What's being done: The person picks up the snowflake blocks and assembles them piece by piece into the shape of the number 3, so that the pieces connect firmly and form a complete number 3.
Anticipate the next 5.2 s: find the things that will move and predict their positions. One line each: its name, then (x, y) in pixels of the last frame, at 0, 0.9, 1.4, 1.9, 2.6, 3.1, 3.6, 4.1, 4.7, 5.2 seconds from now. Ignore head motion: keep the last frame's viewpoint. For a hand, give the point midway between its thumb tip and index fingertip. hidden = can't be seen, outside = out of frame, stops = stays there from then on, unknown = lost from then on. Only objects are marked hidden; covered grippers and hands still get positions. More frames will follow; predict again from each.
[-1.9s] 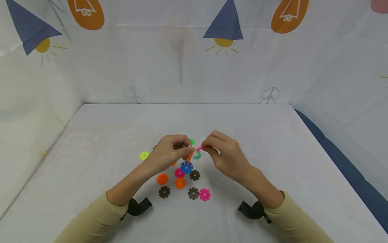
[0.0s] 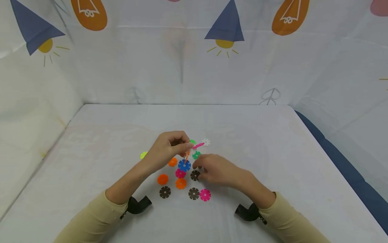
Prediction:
brown snowflake block: (195, 175) (195, 176) (196, 178) (198, 180) (199, 178) (201, 165) (206, 153) (211, 144) (213, 143) (211, 145)
right hand: (196, 176) (195, 179) (198, 181) (198, 182) (198, 181) (202, 167) (207, 154) (212, 145) stops

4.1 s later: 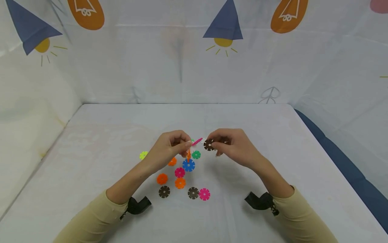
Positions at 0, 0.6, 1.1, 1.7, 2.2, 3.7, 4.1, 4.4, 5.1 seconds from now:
multicolored snowflake block chain: (189, 154) (191, 157) (189, 157) (186, 158) (185, 159) (185, 161) (184, 162) (182, 162) (179, 159)
brown snowflake block: (209, 144) (211, 143) (209, 145) (206, 146) (204, 148) (201, 148) (199, 150) (197, 150) (193, 144)
left hand: (191, 146) (194, 150) (194, 152) (191, 152) (190, 152) (193, 153) (196, 153) (194, 152) (189, 146)
right hand: (210, 145) (212, 142) (210, 144) (207, 147) (205, 149) (202, 149) (203, 151) (201, 152) (203, 194)

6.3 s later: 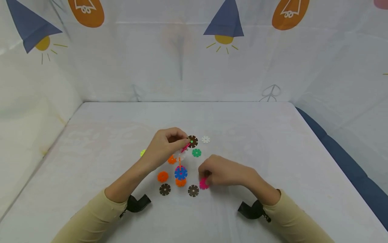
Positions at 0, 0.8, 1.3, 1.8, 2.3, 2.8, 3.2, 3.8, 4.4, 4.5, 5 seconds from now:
multicolored snowflake block chain: (181, 157) (181, 157) (182, 159) (183, 161) (183, 163) (185, 164) (183, 162) (192, 166) (181, 163) stops
brown snowflake block: (192, 141) (192, 142) (195, 144) (196, 146) (195, 147) (197, 147) (195, 145) (196, 148) (188, 146) (187, 145) (186, 143)
pink snowflake block: (204, 183) (202, 153) (204, 146) (205, 147) (202, 146) (202, 147) (200, 144) (202, 144) (197, 141) (196, 141) (193, 137)
left hand: (189, 143) (189, 143) (191, 145) (193, 147) (193, 147) (194, 148) (192, 147) (196, 148) (189, 144) (188, 143) (185, 142)
right hand: (206, 185) (204, 156) (206, 149) (206, 150) (210, 152) (212, 151) (206, 148) (205, 145) (200, 163) (198, 172) (196, 195)

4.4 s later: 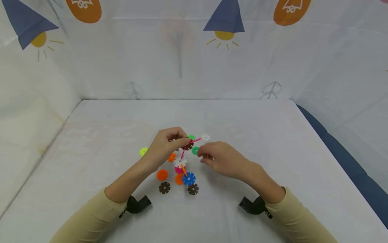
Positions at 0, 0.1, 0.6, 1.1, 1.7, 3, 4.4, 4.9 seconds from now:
brown snowflake block: (193, 189) (193, 189) (192, 189) (194, 190) (194, 190) (195, 195) (198, 154) (205, 140)
right hand: (200, 161) (198, 171) (195, 194) (196, 193) (196, 192) (197, 194) (199, 156) (206, 139)

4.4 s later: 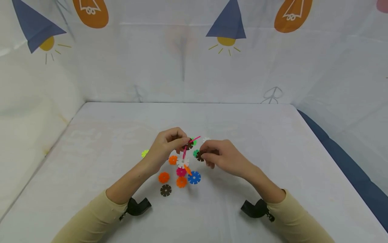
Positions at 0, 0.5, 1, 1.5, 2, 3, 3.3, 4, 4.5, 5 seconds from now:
multicolored snowflake block chain: (183, 163) (184, 164) (184, 166) (183, 168) (183, 169) (183, 169) (183, 169) (184, 168) (181, 169) (174, 169)
brown snowflake block: (188, 144) (190, 147) (191, 149) (191, 151) (190, 153) (190, 155) (189, 155) (191, 154) (185, 157) (177, 154)
pink snowflake block: (196, 138) (198, 141) (200, 144) (199, 146) (198, 148) (198, 151) (198, 151) (199, 149) (194, 152) (186, 149)
brown snowflake block: (201, 156) (208, 141) (209, 140) (207, 143) (206, 144) (206, 146) (206, 147) (207, 145) (200, 147) (193, 145)
left hand: (187, 143) (189, 145) (191, 147) (192, 149) (192, 151) (192, 153) (192, 153) (193, 153) (195, 150) (190, 145)
right hand: (201, 158) (208, 141) (210, 140) (207, 142) (206, 144) (206, 147) (206, 147) (207, 146) (203, 149) (201, 149)

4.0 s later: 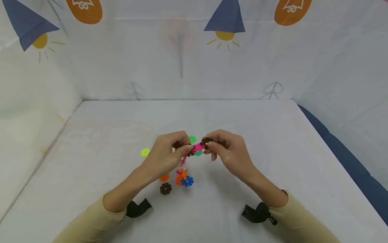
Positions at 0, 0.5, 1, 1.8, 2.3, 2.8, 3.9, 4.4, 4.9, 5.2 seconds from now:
multicolored snowflake block chain: (182, 167) (180, 168) (172, 168) (172, 171) (171, 171) (172, 172) (170, 168) (171, 169) (173, 171) (174, 172)
brown snowflake block: (189, 153) (183, 156) (175, 153) (177, 155) (177, 155) (177, 156) (173, 151) (175, 152) (177, 155) (178, 155)
pink snowflake block: (198, 147) (192, 151) (184, 147) (185, 149) (185, 150) (185, 150) (182, 145) (183, 146) (185, 148) (185, 149)
brown snowflake block: (206, 143) (198, 145) (191, 143) (193, 145) (193, 145) (193, 146) (189, 140) (190, 141) (193, 144) (193, 144)
left hand: (191, 151) (194, 148) (188, 144) (190, 145) (189, 145) (190, 146) (185, 140) (186, 141) (189, 144) (190, 144)
right hand: (206, 144) (202, 147) (200, 147) (197, 158) (198, 155) (202, 155) (204, 154) (203, 149) stops

